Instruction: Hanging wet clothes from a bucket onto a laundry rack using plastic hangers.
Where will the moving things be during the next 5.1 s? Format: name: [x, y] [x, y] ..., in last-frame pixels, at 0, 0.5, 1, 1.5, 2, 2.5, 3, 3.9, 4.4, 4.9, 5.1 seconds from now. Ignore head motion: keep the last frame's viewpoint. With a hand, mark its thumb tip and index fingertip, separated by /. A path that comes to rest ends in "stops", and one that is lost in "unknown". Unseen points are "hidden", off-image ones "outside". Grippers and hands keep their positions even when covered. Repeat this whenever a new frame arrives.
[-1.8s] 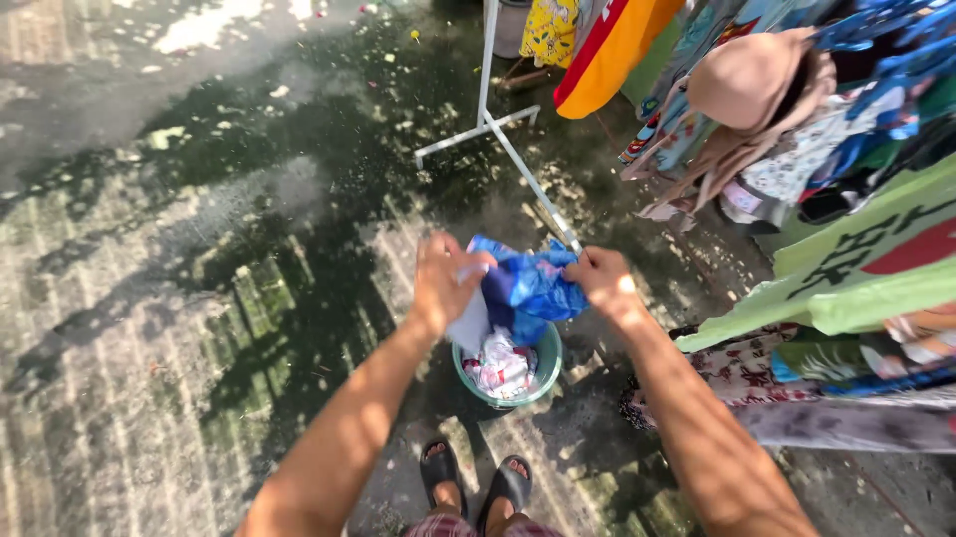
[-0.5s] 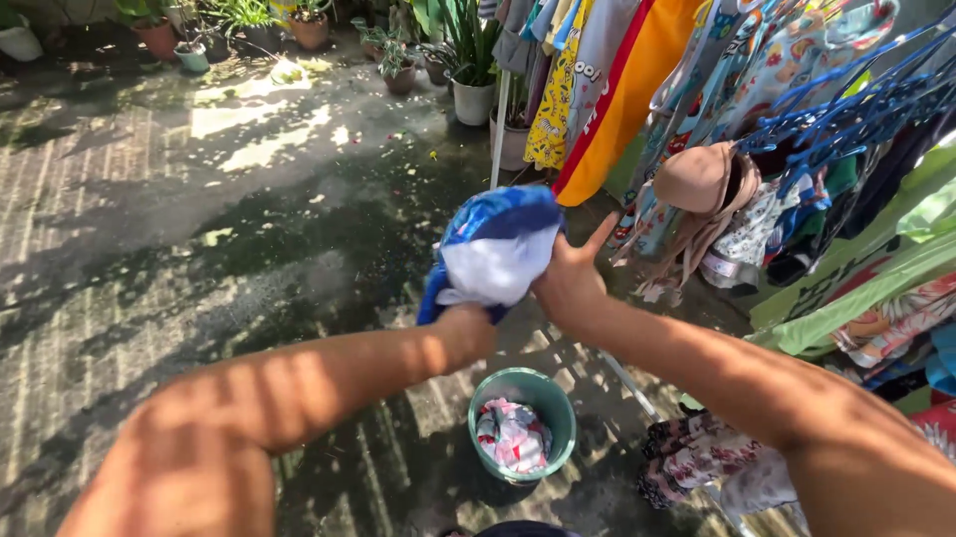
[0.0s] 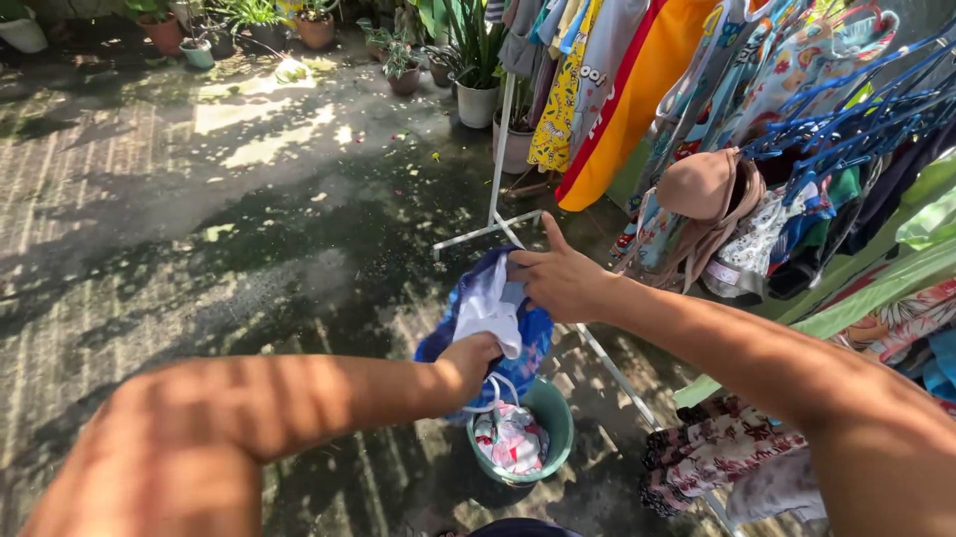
blue floral swim shorts: [490, 331] [487, 330] [544, 271] [499, 279] [668, 315] outside outside outside outside [636, 353] [586, 303]
yellow plastic hanger: hidden hidden hidden hidden hidden hidden hidden hidden outside [751, 267] [661, 234]
left hand: [457, 393]/[469, 380] [473, 369]/[455, 346] [478, 323]/[484, 304] [474, 197]/[457, 184] [596, 241]/[645, 235] outside outside outside outside [547, 208]/[602, 205] [587, 186]/[605, 159]
right hand: [546, 308]/[545, 298] [545, 296]/[531, 289] [589, 221]/[577, 210] [620, 245]/[612, 234] [795, 318]/[810, 338] outside unknown

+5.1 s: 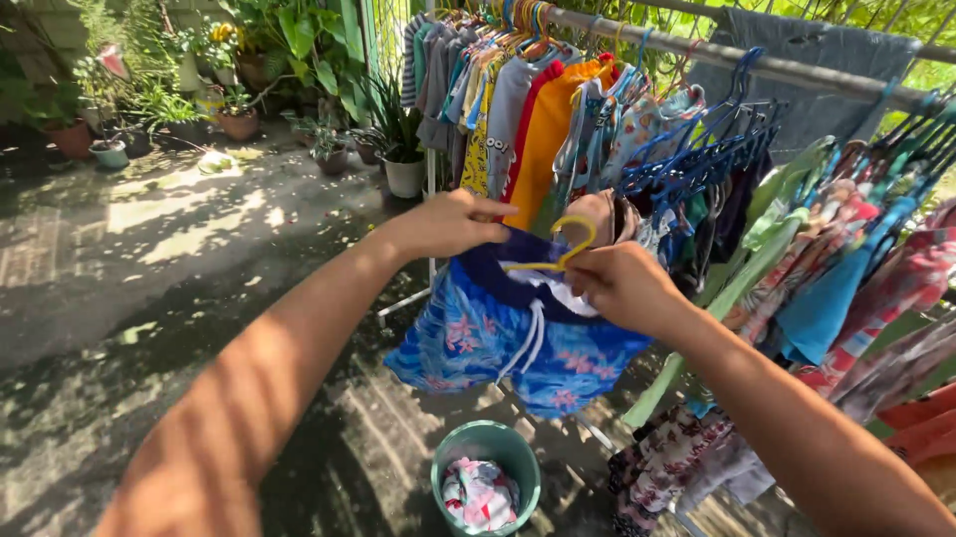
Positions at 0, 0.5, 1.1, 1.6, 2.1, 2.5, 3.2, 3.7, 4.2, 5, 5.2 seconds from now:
blue floral swim shorts: [515, 328] [517, 230] [552, 134] [533, 122] [536, 93] [599, 108] [621, 122] stops
yellow plastic hanger: [556, 261] [545, 194] [577, 134] [580, 113] [620, 60] [676, 54] [650, 68] stops
teal patterned kids' pants: hidden hidden hidden hidden hidden hidden hidden hidden hidden [451, 495] [455, 474]
light blue cartoon-print clothes on hangers: [645, 137] [645, 137] [639, 116] [640, 125] [559, 101] [556, 48] [558, 122] stops
orange and red jersey: [544, 137] [544, 137] [531, 129] [549, 139] [509, 162] [518, 111] [482, 205] stops
left hand: [500, 233]/[512, 210] [519, 205]/[503, 175] [601, 99]/[596, 95] [613, 112]/[604, 105] [562, 106]/[542, 106] [562, 121]/[558, 104] [530, 205]/[522, 198] [469, 359]/[465, 354] [440, 523]/[438, 520] [446, 530]/[438, 493] [450, 509]/[445, 467]
right hand: [579, 276]/[567, 265] [572, 214]/[555, 200] [578, 167]/[581, 152] [585, 148]/[592, 142] [611, 98]/[624, 91] [667, 68]/[665, 69] [554, 150]/[564, 123] [493, 344]/[487, 331] outside [466, 507]/[466, 510] [473, 464]/[475, 464]

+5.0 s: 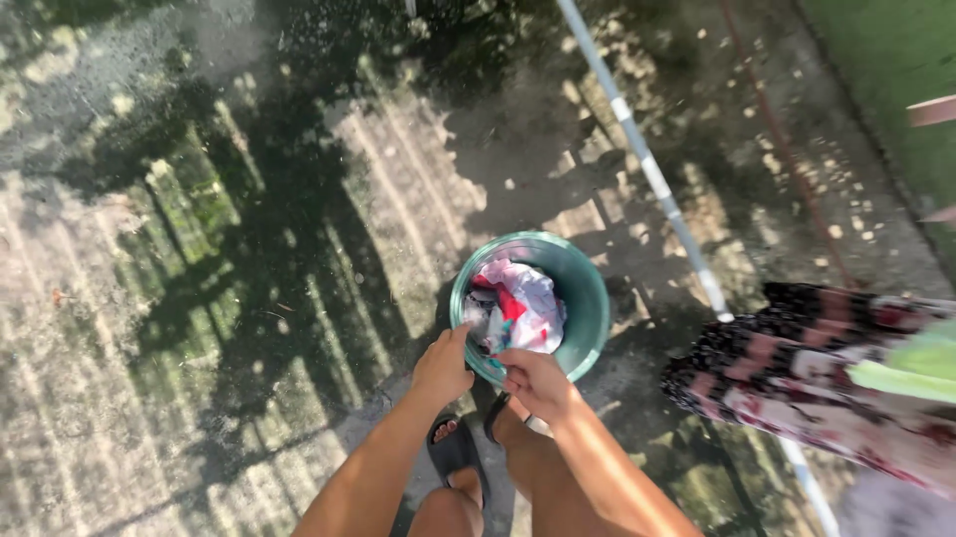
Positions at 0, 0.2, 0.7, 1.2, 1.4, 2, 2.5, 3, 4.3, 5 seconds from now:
teal patterned kids' pants: [485, 336] [500, 360] [544, 355] outside outside [558, 384] outside [365, 394] [548, 291] [611, 251]
left hand: [470, 377]/[469, 325] [480, 379]/[485, 316] [523, 280]/[558, 269] outside/[730, 475] outside/[590, 384] [564, 350]/[580, 239] unknown
right hand: [503, 357]/[502, 362] [539, 393]/[542, 395] outside/[727, 373] outside/[825, 302] unknown

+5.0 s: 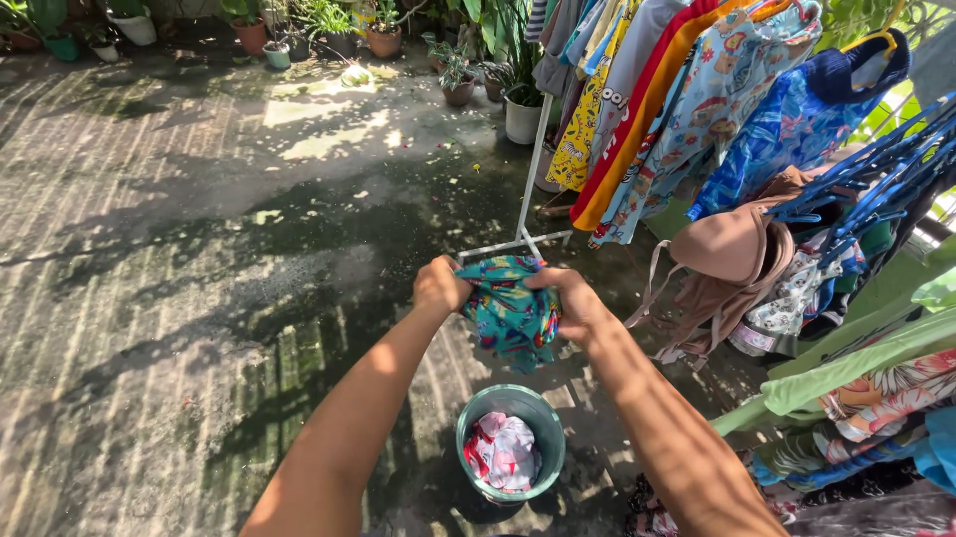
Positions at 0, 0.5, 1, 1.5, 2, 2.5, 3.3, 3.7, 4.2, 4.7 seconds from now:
teal patterned kids' pants: [511, 306] [503, 319] [492, 306] [522, 303] [507, 280] [500, 301] [548, 309] [484, 351] [557, 358] [642, 392]
left hand: [477, 284]/[462, 276] [460, 282]/[453, 281] [452, 277]/[446, 271] [482, 279]/[498, 282] [463, 213]/[529, 226] [399, 209]/[412, 222] [523, 328]/[513, 323] [535, 290]/[508, 257] [544, 246]/[539, 230] [564, 302]/[614, 292]
right hand: [524, 282]/[510, 271] [511, 285]/[500, 270] [508, 282]/[494, 271] [550, 248]/[515, 235] [574, 228]/[542, 224] [628, 218]/[634, 215] [602, 210]/[616, 178] [536, 309]/[554, 293] [606, 304]/[601, 275] [804, 386]/[800, 336]

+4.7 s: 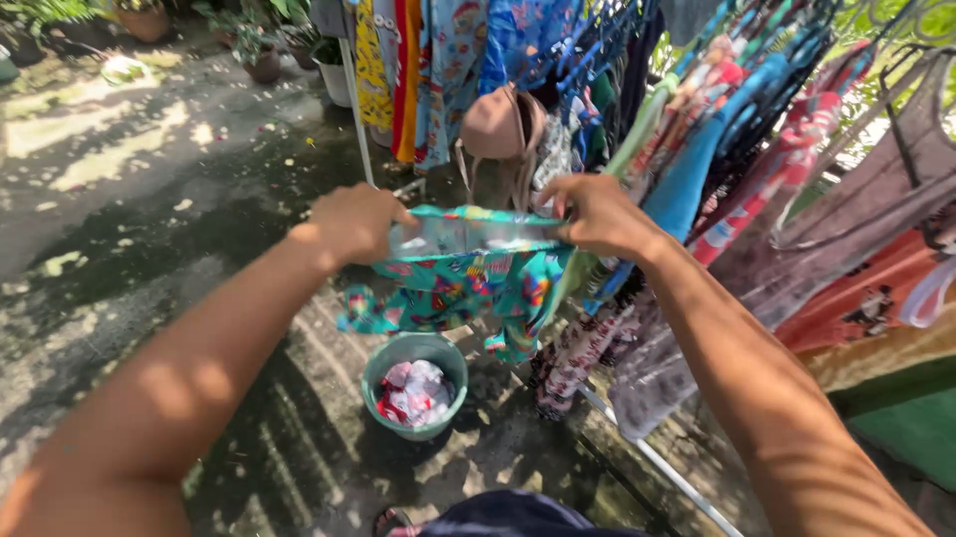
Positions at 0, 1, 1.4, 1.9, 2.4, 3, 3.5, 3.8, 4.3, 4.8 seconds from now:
teal patterned kids' pants: [463, 276] outside outside outside [944, 451] [844, 392] [508, 260] [420, 252] [461, 247] [472, 159]
blue plastic hanger: hidden hidden outside outside outside outside [578, 155] [425, 158] [477, 85] outside
left hand: [379, 229]/[417, 208] outside outside outside outside outside [475, 165]/[494, 142] [308, 162]/[347, 156] [458, 87]/[453, 56] [448, 55]/[446, 56]
right hand: [561, 224]/[548, 190] outside outside outside outside outside [632, 221]/[623, 214] [517, 194]/[492, 162] [489, 123]/[480, 120] outside

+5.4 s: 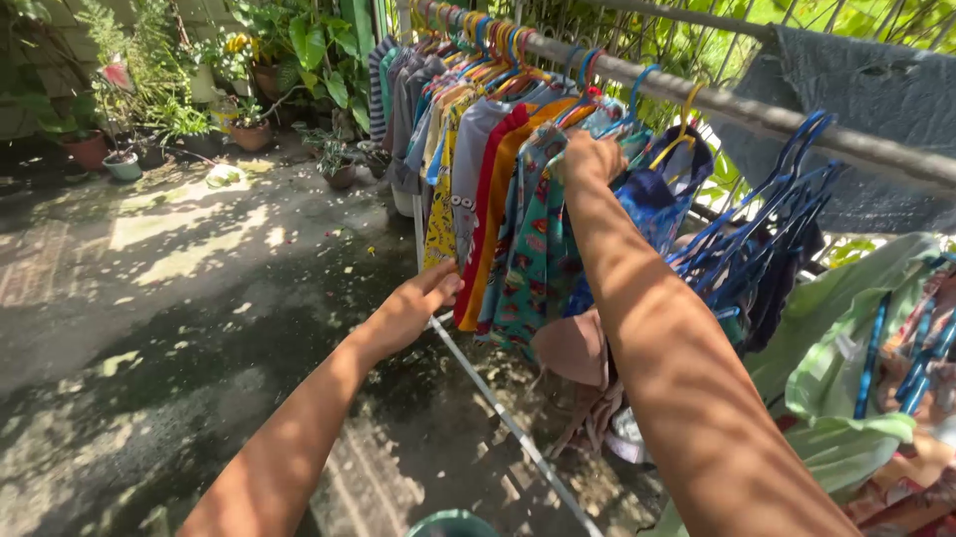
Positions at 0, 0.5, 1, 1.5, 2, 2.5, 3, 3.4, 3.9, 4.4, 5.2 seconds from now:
teal patterned kids' pants: [538, 254] [539, 334] stops
red and white printed top: outside outside outside outside outside outside outside outside [375, 531] outside outside
left hand: [452, 281]/[449, 261] [458, 448]/[466, 434] outside outside outside outside outside [383, 503]/[420, 507] outside/[274, 517] outside/[272, 520] [202, 521]/[200, 494]
right hand: [555, 126]/[586, 132] [478, 426]/[484, 403] outside outside outside [510, 479]/[514, 504] [507, 473]/[499, 482] outside outside [352, 467]/[342, 464] [390, 463]/[375, 446]

